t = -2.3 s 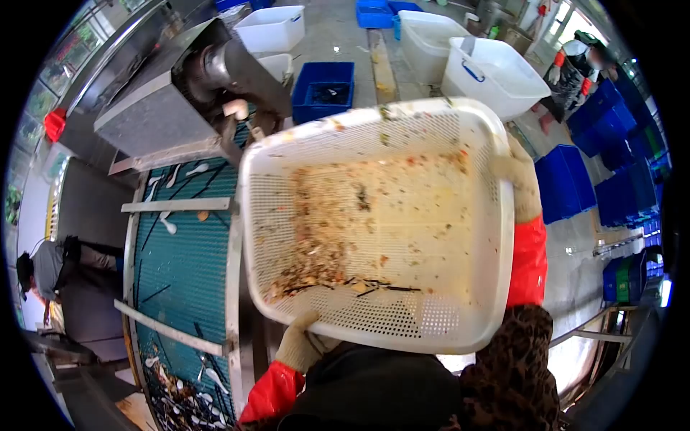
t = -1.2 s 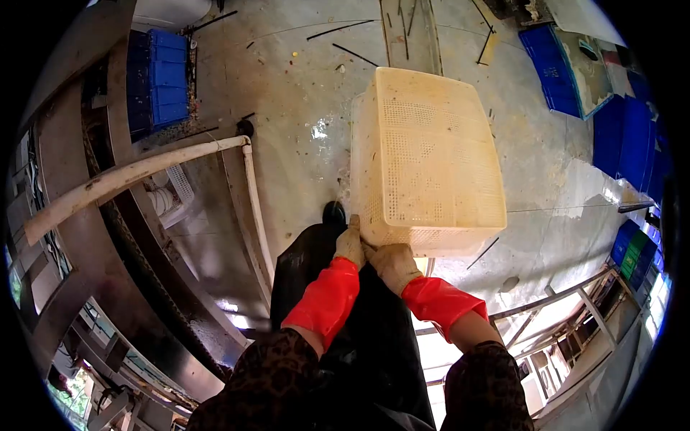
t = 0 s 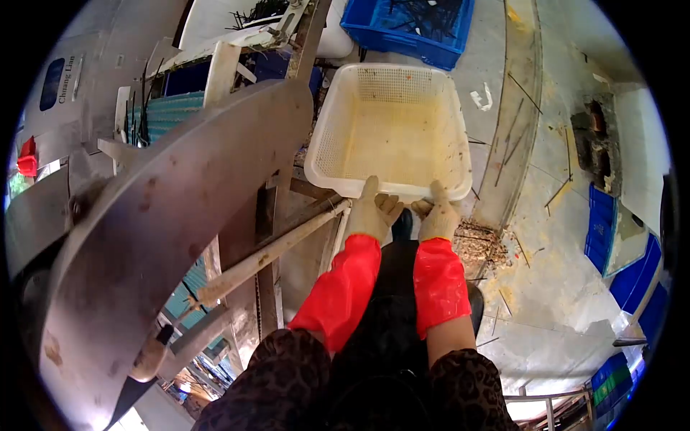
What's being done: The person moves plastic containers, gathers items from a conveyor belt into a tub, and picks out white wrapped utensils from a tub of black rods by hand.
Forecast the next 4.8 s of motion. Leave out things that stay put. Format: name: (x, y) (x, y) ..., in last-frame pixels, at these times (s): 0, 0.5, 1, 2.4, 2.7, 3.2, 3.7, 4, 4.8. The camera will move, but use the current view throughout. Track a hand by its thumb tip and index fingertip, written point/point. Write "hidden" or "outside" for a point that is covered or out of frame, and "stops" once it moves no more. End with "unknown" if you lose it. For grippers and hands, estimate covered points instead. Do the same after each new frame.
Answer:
white perforated plastic basket: (390, 131) (355, 114) (366, 104) stops
blue crate with a few black chopsticks: (408, 24) (408, 24) (408, 24) (409, 3) (405, 7) outside stops
left hand: (368, 188)/(381, 193) (341, 134)/(343, 137) (385, 114)/(389, 119) (379, 7)/(391, 11) (368, 15)/(377, 16) unknown
right hand: (434, 193)/(437, 190) (391, 149)/(393, 144) (401, 102)/(403, 102) outside outside outside unknown

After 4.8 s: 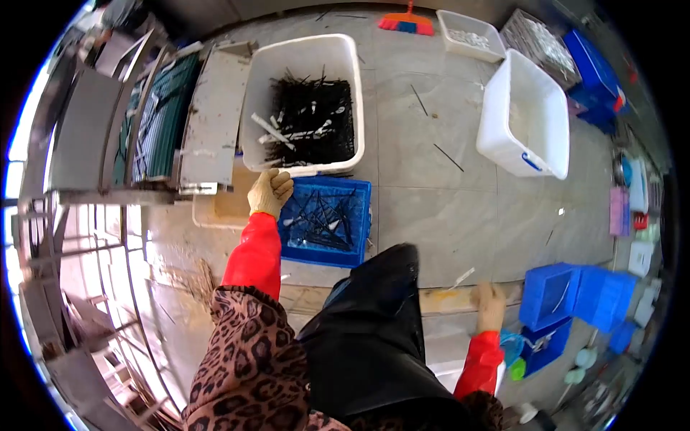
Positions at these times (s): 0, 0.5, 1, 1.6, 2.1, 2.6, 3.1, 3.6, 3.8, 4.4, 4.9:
left hand: (269, 177)/(279, 178) (199, 122)/(204, 125) outside/(207, 5) outside/(207, 5) (178, 1)/(180, 9) (159, 21)/(162, 29) (142, 45)/(144, 51) (144, 44)/(145, 50) (145, 45)/(146, 52) (148, 47)/(150, 54) unknown
right hand: (484, 292)/(480, 295) (551, 153)/(542, 155) (507, 36)/(505, 42) outside outside outside outside outside outside stops

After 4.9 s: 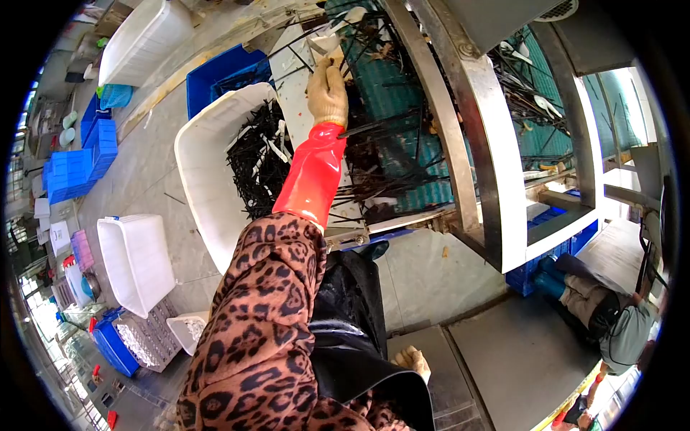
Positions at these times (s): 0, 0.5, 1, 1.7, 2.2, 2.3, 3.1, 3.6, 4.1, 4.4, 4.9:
bunch of black chopsticks: hidden hidden hidden hidden (398, 121) (390, 118) (355, 112) (367, 128) (371, 136) (319, 179) (266, 202)
right hand: (420, 359)/(409, 358) (405, 291)/(411, 283) (375, 270)/(382, 257) (340, 186)/(347, 171) (359, 159)/(374, 139) (355, 155)/(369, 133) (350, 161)/(347, 139) (367, 189)/(361, 178) (374, 180)/(389, 171) (375, 194)/(396, 178) (375, 201)/(387, 181)

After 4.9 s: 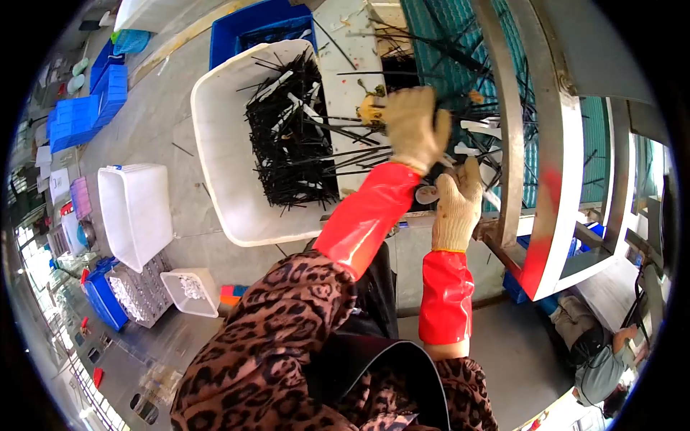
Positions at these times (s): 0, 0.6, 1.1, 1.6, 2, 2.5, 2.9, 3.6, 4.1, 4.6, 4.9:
yellow food scrap: (371, 109) (375, 106) (389, 112) (384, 105) (393, 109) (396, 114) (390, 113) (398, 113) (379, 82) (146, 241) (157, 333)
left hand: (442, 120)/(432, 103) (379, 123)/(364, 125) (399, 148)/(378, 102) (377, 130)/(380, 99) (410, 148)/(398, 106) (416, 147)/(405, 129) (389, 150)/(389, 116) (411, 162)/(396, 115) (377, 99)/(376, 88) (141, 309)/(134, 297) (146, 361)/(147, 357)
right hand: (446, 187)/(459, 168) (441, 230)/(454, 207) (442, 238)/(454, 215) (443, 250)/(453, 228) (454, 256)/(463, 238) (435, 268)/(444, 254) (420, 282)/(427, 268) (430, 284)/(439, 270) (392, 283)/(401, 269) (308, 404)/(318, 390) (299, 408)/(297, 406)

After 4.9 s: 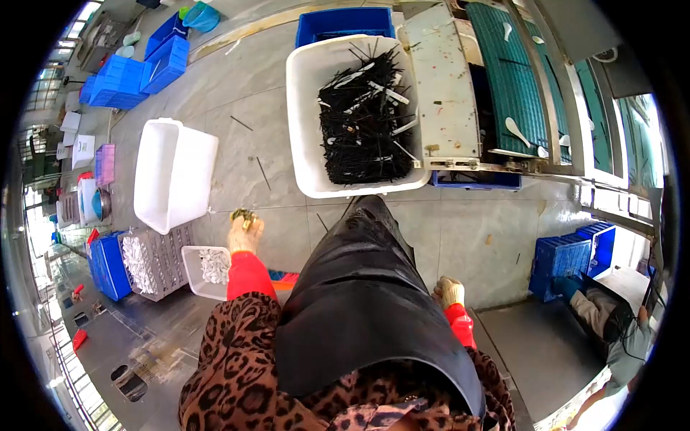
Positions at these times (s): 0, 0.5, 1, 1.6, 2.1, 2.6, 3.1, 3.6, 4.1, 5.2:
dark blue crate of white spoons and scraps: (477, 180) (477, 180) (477, 180) (477, 180) (477, 180) (477, 180) (477, 180) (477, 180) (477, 180) (484, 195)
yellow food scrap: (244, 218) (144, 192) (105, 169) (127, 64) outside hidden hidden hidden hidden hidden
left hand: (240, 219)/(244, 215) (139, 197)/(145, 196) (104, 173)/(106, 170) (125, 66)/(127, 65) outside outside (161, 79)/(164, 82) (226, 107)/(229, 111) (333, 113)/(328, 117) (459, 199)/(454, 201)
right hand: (444, 284)/(441, 285) (273, 207)/(272, 212) (148, 151)/(147, 150) (178, 39)/(178, 39) (186, 1)/outside (165, 32)/(163, 32) (152, 192)/(148, 191) (249, 199)/(260, 201) (425, 197)/(421, 200) (498, 219)/(498, 221)

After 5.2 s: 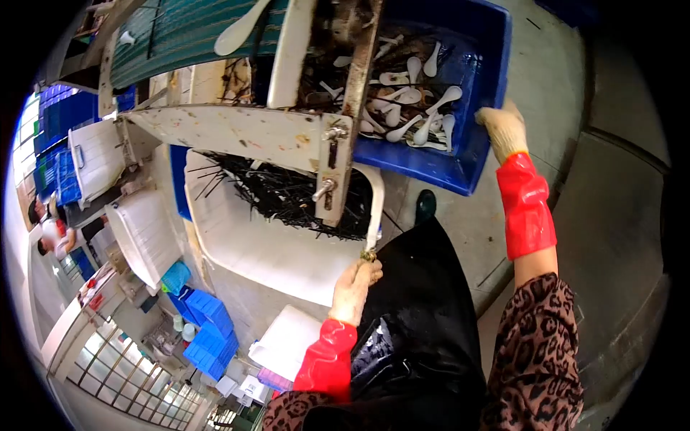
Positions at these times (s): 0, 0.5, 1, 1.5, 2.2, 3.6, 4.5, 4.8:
white tub of black chopsticks: (282, 221) (282, 221) (282, 221) (286, 238) (279, 219) (234, 291) (231, 306) (231, 306)
dark blue crate of white spoons and scraps: (415, 95) (495, 129) (530, 182) (508, 196) stops
left hand: (370, 271)/(377, 267) (501, 182)/(499, 186) (543, 230)/(531, 214) (368, 339)/(366, 325) (268, 294)/(275, 292) (203, 384)/(209, 382) (224, 406)/(228, 410) (221, 379)/(224, 382)
right hand: (482, 129)/(487, 123) (568, 223)/(569, 210) (539, 261)/(536, 255) (479, 311)/(478, 309) (345, 239)/(348, 227) (241, 392)/(245, 389) (223, 420)/(227, 422) (203, 372)/(206, 367)

